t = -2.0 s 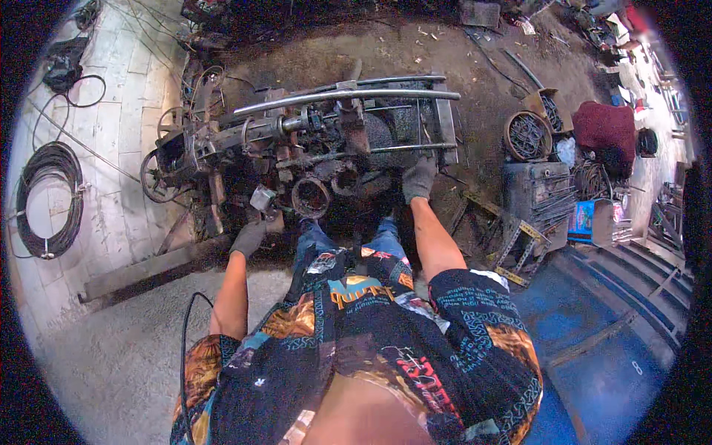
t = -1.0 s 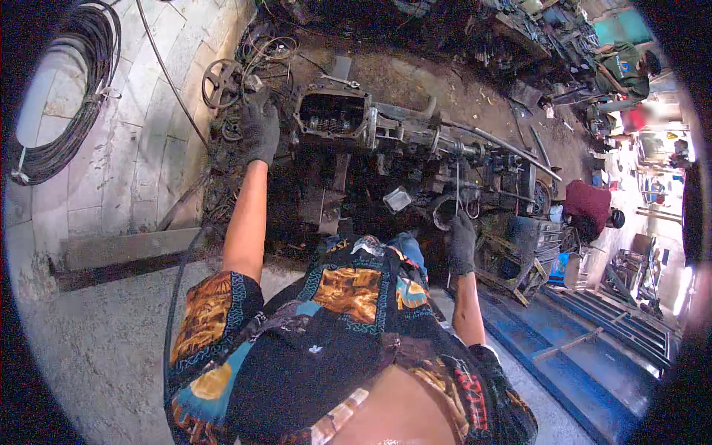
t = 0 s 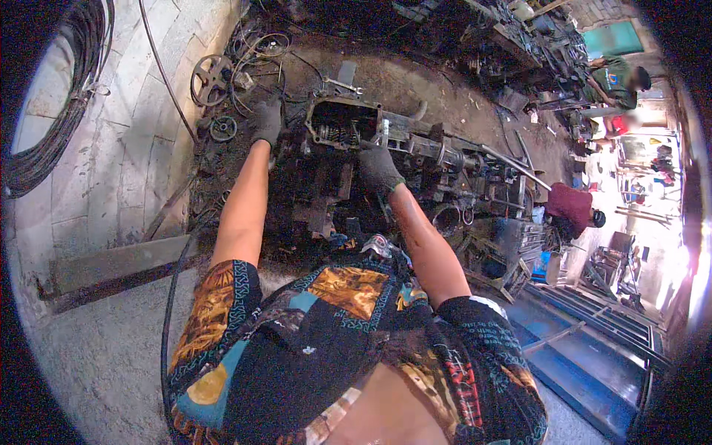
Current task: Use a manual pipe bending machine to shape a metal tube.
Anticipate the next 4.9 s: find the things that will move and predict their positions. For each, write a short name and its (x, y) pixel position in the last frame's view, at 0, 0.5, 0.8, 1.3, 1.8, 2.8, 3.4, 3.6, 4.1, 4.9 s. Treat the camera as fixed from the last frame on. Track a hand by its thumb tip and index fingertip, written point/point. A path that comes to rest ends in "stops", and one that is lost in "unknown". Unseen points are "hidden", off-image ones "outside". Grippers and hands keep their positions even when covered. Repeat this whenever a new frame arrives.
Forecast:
thin metal rod: (368, 165) (362, 171) (354, 169) (351, 167) (364, 178) (427, 134) (432, 129) (434, 129) (435, 138) (430, 142)
left hand: (278, 100)/(270, 102) (281, 102)/(274, 100) (271, 117)/(266, 112) (270, 137)/(267, 124) (275, 113)/(270, 106) (279, 108)/(278, 99) (272, 117)/(267, 114) (268, 139)/(258, 140) (275, 126)/(260, 116) (271, 137)/(257, 132)
right hand: (361, 154)/(362, 150) (349, 155)/(350, 157) (336, 158)/(338, 155) (328, 160)/(333, 157) (349, 159)/(349, 154) (401, 141)/(403, 135) (408, 134)/(407, 133) (408, 134)/(407, 133) (406, 147)/(407, 142) (403, 147)/(406, 142)

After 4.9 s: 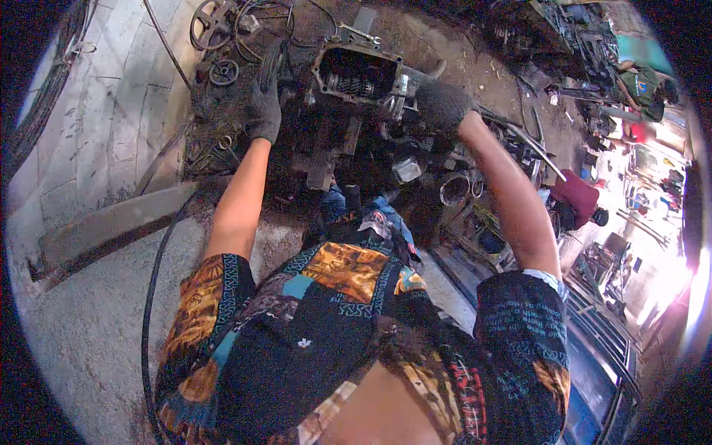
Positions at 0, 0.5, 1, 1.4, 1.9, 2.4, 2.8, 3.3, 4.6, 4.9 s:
thin metal rod: (452, 107) (458, 94) (459, 98) (451, 110) (445, 110) (479, 185) (487, 214) (501, 169) hidden hidden
dark spoked machine flywheel: (270, 78) (272, 75) (268, 75) (268, 77) (269, 78) (250, 70) (265, 77) stops
left hand: (272, 82)/(258, 77) (281, 52)/(277, 39) (266, 91)/(257, 87) (269, 74)/(262, 66) (272, 60)/(265, 55) (264, 58)/(249, 48) (389, 88)/(379, 65) (459, 150)/(457, 128) (360, 176)/(370, 173) (339, 180)/(349, 169)
right hand: (420, 107)/(424, 102) (422, 95)/(423, 91) (427, 103)/(426, 98) (416, 118)/(422, 109) (409, 105)/(411, 98) (472, 204)/(471, 197) (477, 227)/(477, 226) (492, 180)/(496, 174) (518, 128)/(517, 115) (516, 128)/(515, 119)

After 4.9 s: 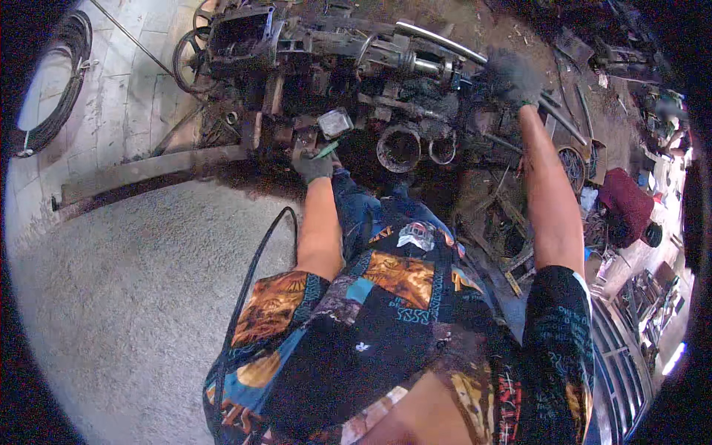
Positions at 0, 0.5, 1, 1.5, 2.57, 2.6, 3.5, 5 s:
left hand: (297, 146)/(312, 136) (341, 139)/(315, 129) (342, 132)/(313, 122) (337, 131)/(305, 125) (335, 124)/(307, 116) stops
right hand: (492, 62)/(490, 51) (482, 57)/(483, 51) (483, 64)/(483, 55) (476, 60)/(474, 52) (482, 55)/(489, 53) stops

